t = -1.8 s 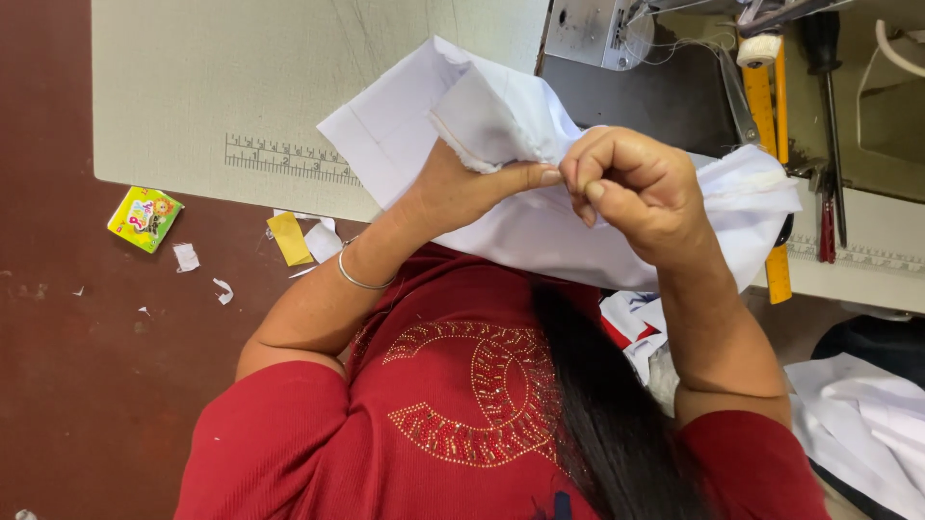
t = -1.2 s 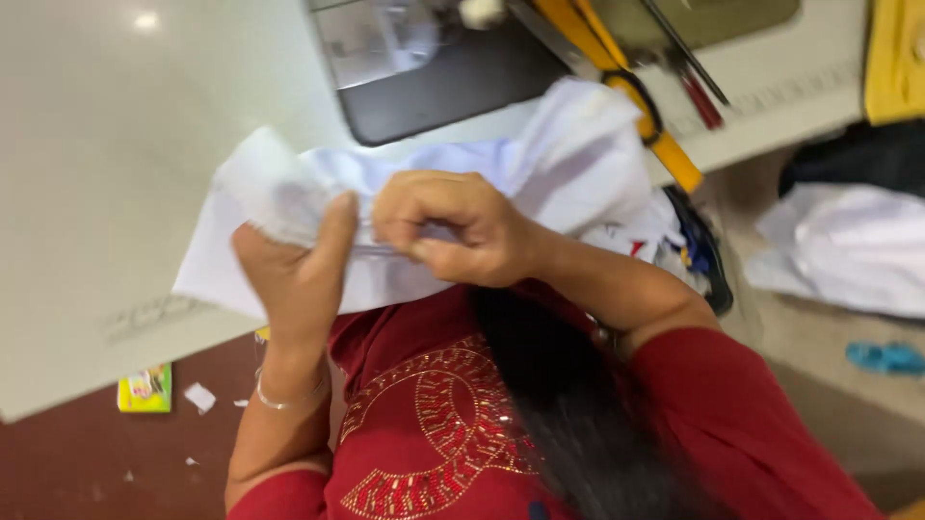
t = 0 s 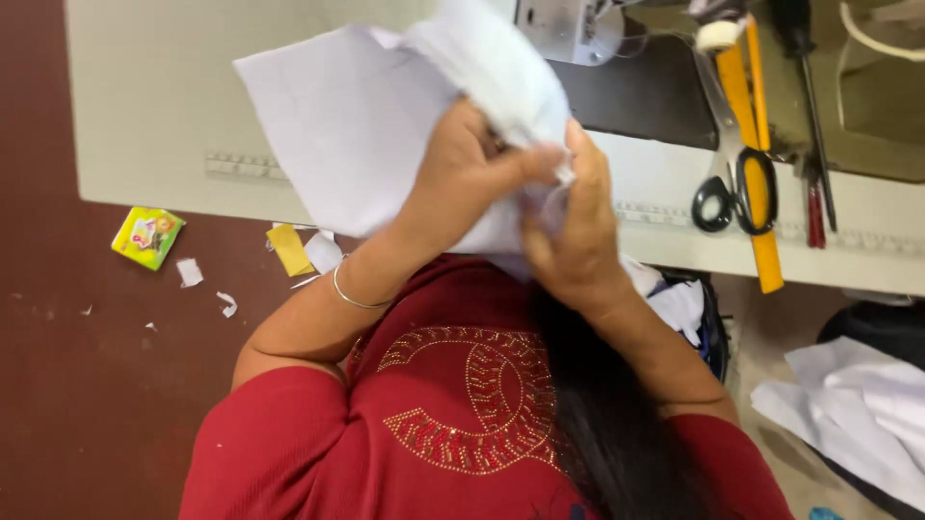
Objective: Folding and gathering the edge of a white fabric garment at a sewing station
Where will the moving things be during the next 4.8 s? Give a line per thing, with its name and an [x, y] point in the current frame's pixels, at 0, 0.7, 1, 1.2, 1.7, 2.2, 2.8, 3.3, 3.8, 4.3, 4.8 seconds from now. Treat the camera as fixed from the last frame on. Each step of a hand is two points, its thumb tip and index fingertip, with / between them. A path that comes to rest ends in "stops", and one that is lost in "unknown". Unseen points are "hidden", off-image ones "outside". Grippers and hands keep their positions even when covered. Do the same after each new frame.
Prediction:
white fabric garment: [412, 130] [512, 202] [501, 208] [500, 198] [513, 189] [501, 189] [522, 182] [548, 178] [541, 183] [527, 180] [524, 186]
left hand: [558, 162]/[542, 116] [502, 127]/[520, 89] [506, 82]/[494, 104] [539, 61]/[510, 103] [492, 123]/[476, 134] [504, 62]/[444, 95] [501, 53]/[492, 41] [531, 104]/[543, 79] [534, 90]/[534, 69] [556, 128]/[548, 106] [557, 132]/[544, 125]
right hand: [528, 207]/[574, 139] [619, 145]/[611, 168] [623, 181]/[605, 185] [565, 196]/[567, 179] [560, 168]/[563, 146] [552, 170]/[553, 145] [615, 180]/[623, 168] [625, 110]/[605, 112] [595, 92]/[590, 128] [591, 129]/[594, 124] [580, 126]/[584, 130]

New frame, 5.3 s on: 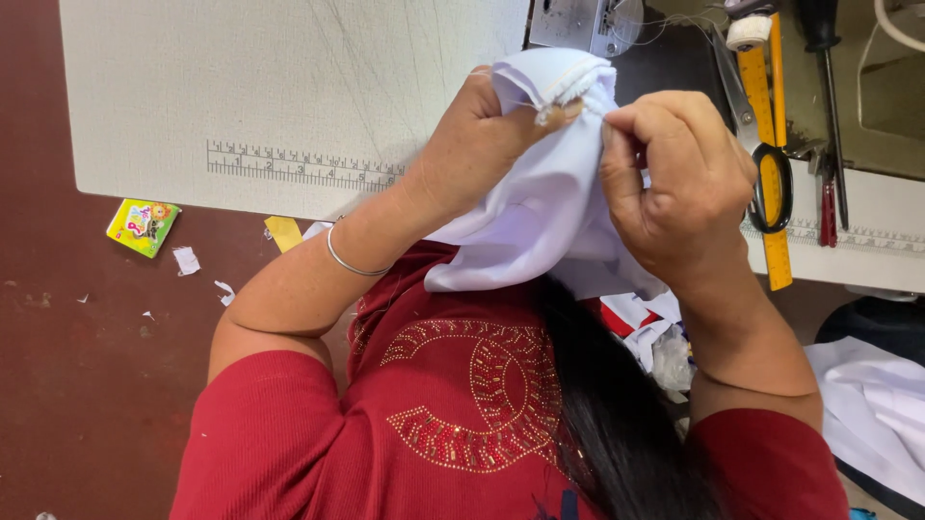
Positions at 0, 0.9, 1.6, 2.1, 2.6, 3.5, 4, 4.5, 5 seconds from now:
white fabric garment: [546, 185] [561, 185] [553, 187] [548, 188] [558, 187] [551, 197] stops
left hand: [581, 105]/[570, 131] [587, 144]/[588, 102] [593, 130]/[575, 117] [582, 122]/[567, 114] [587, 130]/[581, 109] [574, 140]/[548, 140] [580, 139]/[568, 136] [580, 140]/[565, 146] [577, 175]/[605, 110]
right hand: [616, 120]/[618, 121] [642, 102]/[653, 87] [617, 129]/[619, 132] [616, 125]/[621, 140] [634, 116]/[638, 129] [611, 144]/[619, 155] [621, 146]/[627, 156] [609, 150]/[611, 149] [618, 152]/[621, 165]

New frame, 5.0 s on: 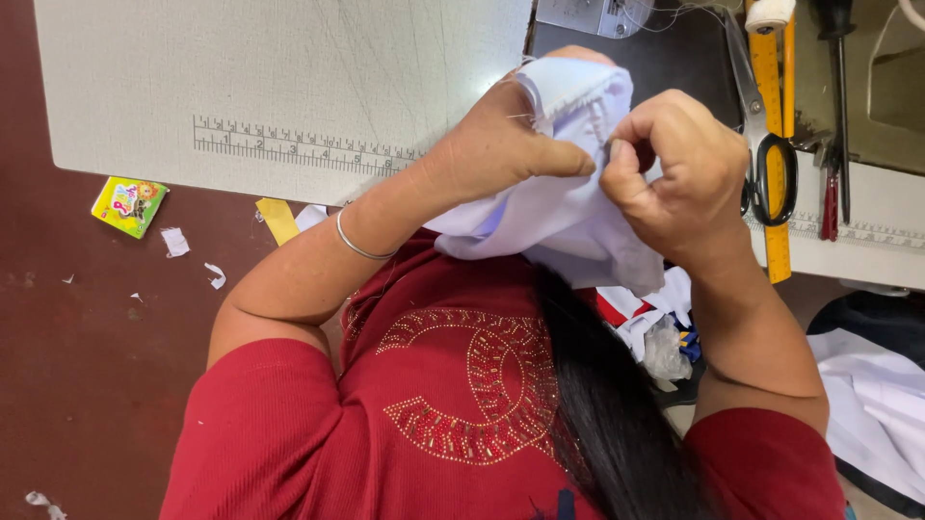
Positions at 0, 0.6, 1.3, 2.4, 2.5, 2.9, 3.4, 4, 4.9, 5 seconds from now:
left hand: [582, 162]/[614, 94] [575, 143]/[607, 87] [582, 141]/[552, 118] [600, 141]/[552, 148] [596, 145]/[549, 145] [598, 147]/[552, 139] [583, 146]/[547, 138] [586, 142]/[542, 129] [573, 147]/[530, 134] [568, 143]/[532, 134]
right hand: [626, 138]/[628, 152] [629, 120]/[630, 122] [634, 116]/[643, 114] [621, 141]/[623, 147] [621, 143]/[621, 152] [619, 145]/[625, 151] [622, 150]/[625, 158] [611, 142]/[613, 127] [612, 160]/[601, 164] [604, 161]/[594, 168]

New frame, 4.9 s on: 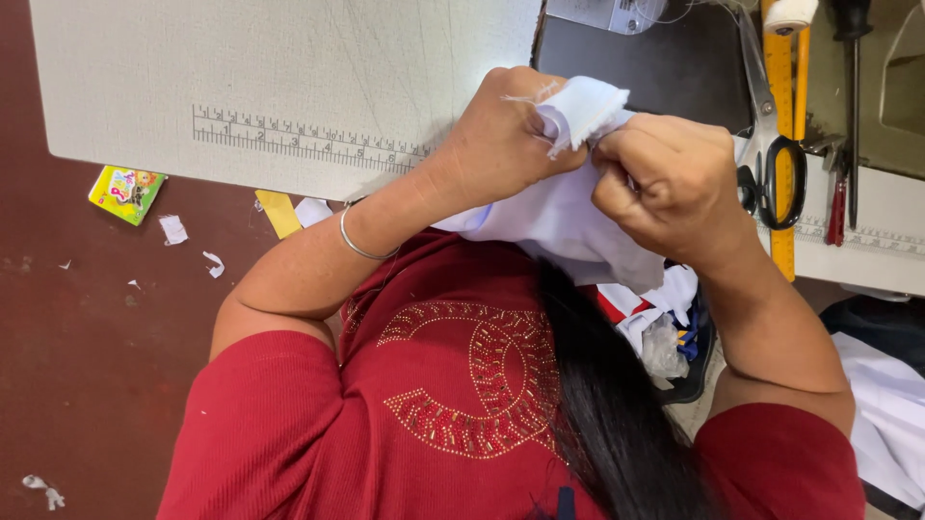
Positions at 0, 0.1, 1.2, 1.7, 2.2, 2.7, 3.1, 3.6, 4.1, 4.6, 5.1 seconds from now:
white fabric garment: [561, 199] [558, 195] [533, 184] [522, 181] [510, 175] [495, 171] [497, 165] [499, 173] [486, 144] [504, 190] [526, 280]
left hand: [579, 146]/[536, 132] [574, 142]/[538, 131] [579, 145]/[577, 132] [560, 116]/[525, 102] [517, 88]/[509, 93] [508, 97]/[482, 87] [511, 79]/[450, 65] [538, 126]/[480, 102] [486, 40]/[485, 35] [520, 144]/[579, 80] [567, 241]/[510, 236]
right hand: [619, 161]/[607, 164] [611, 161]/[600, 168] [605, 194]/[600, 207] [592, 184]/[585, 195] [560, 171]/[553, 178] [550, 174]/[547, 181] [551, 175]/[549, 182] [564, 179]/[559, 187] [582, 239]/[576, 257] [581, 179]/[553, 154] [539, 213]/[538, 210]

